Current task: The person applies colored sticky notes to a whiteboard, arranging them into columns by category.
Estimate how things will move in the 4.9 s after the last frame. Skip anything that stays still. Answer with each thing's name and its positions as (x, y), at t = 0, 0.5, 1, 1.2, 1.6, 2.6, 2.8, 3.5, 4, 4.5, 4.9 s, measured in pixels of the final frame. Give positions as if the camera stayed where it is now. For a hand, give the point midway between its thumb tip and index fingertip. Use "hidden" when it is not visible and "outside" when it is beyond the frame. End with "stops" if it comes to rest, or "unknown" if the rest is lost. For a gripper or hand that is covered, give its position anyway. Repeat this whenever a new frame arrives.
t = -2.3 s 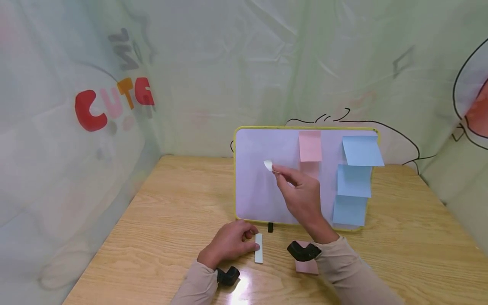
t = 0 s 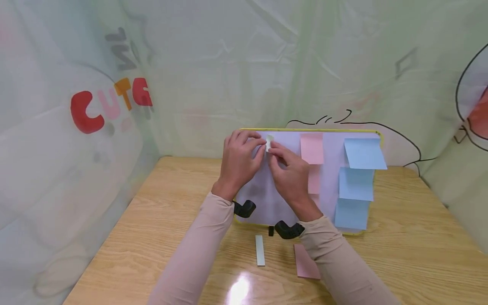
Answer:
left hand: (276, 144) (279, 143) (279, 145) (280, 145) (281, 147) (278, 152) (278, 152) (280, 154) (279, 158) (278, 159) (276, 168)
right hand: (281, 151) (281, 153) (280, 156) (281, 156) (282, 153) (280, 149) (277, 149) (284, 153) (279, 153) (285, 157) (286, 167)

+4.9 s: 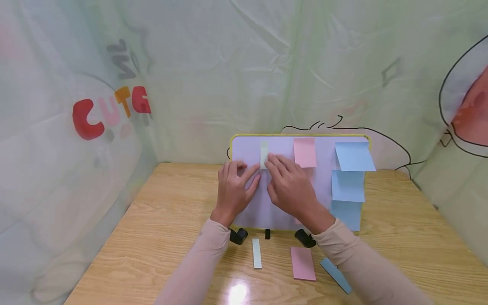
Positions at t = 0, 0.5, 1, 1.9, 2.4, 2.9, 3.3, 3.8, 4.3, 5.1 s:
left hand: (271, 171) (268, 197) (266, 214) (265, 238) (265, 245) stops
right hand: (280, 170) (279, 189) (278, 210) (267, 249) (267, 263) (269, 264) (267, 265) (270, 259) (271, 258) (270, 254)

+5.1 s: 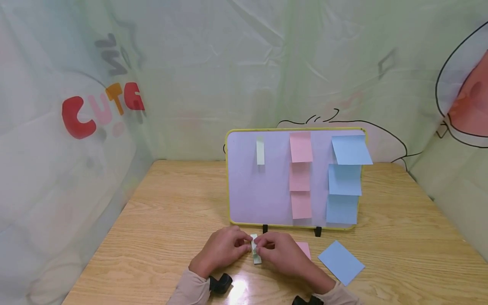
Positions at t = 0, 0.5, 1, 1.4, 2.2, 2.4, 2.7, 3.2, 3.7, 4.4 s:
narrow pale green sticky note: (255, 247) (256, 244) (256, 240) (257, 240) (258, 236) (260, 234) (259, 234) (260, 233) (263, 229) (266, 220)
right hand: (268, 249) (269, 244) (267, 240) (268, 240) (273, 233) (274, 232) (274, 231) (276, 229) (278, 227) (278, 220)

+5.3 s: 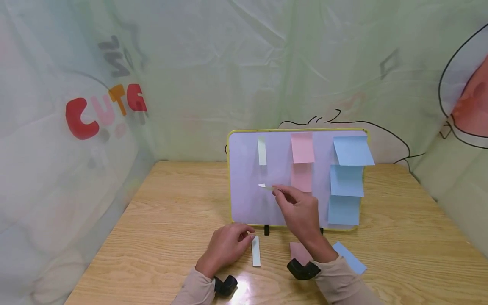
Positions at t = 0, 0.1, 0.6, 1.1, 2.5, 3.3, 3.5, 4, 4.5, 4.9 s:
narrow pale green sticky note: (266, 186) (265, 182) (264, 172) (263, 172) (261, 178) (263, 181) (263, 181) stops
left hand: (265, 234) (265, 234) (265, 234) (265, 233) (269, 181) (272, 178) (272, 177) (271, 177) (271, 180) (271, 184)
right hand: (285, 189) (285, 185) (283, 178) (278, 177) (273, 184) (274, 184) (274, 184) (276, 185) (280, 182) (280, 182)

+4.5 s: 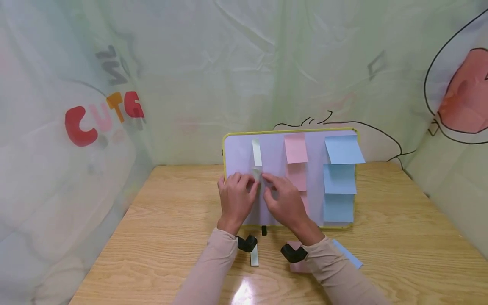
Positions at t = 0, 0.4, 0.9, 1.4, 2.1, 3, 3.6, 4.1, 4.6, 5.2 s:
left hand: (266, 181) (267, 184) (265, 187) (264, 188) (263, 188) (263, 191) (263, 192) (263, 191) (265, 189) (266, 186)
right hand: (275, 182) (275, 182) (271, 182) (269, 183) (265, 182) (269, 184) stops

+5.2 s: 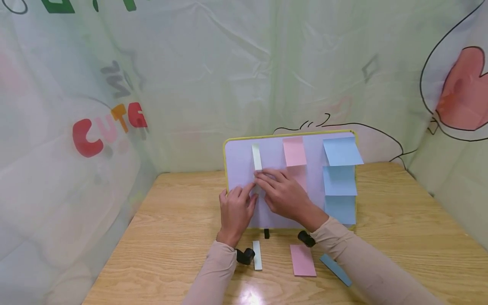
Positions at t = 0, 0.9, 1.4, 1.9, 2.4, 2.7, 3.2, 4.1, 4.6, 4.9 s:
left hand: (267, 189) (267, 190) (266, 192) (264, 203) (265, 225) (266, 233) (266, 245) stops
right hand: (271, 185) (272, 185) (275, 189) (278, 197) (278, 214) (278, 223) (270, 243) (270, 254) stops

